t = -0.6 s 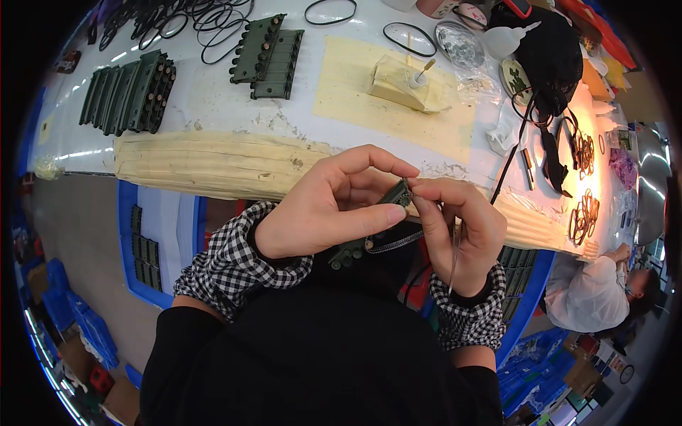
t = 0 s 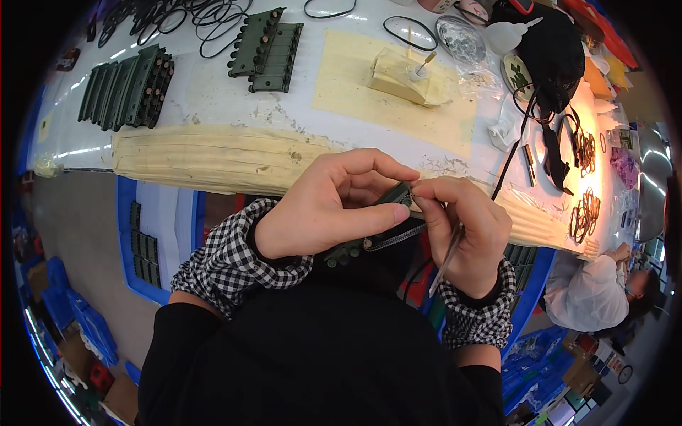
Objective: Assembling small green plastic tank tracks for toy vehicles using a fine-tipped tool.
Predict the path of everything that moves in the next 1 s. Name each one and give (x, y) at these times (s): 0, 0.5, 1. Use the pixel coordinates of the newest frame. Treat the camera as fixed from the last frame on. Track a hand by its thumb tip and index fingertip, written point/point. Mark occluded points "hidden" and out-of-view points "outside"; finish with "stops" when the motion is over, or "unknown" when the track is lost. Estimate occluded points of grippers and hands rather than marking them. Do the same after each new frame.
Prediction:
left hand: (394, 214)/(414, 180) (395, 204)/(413, 175) (394, 199)/(408, 168)

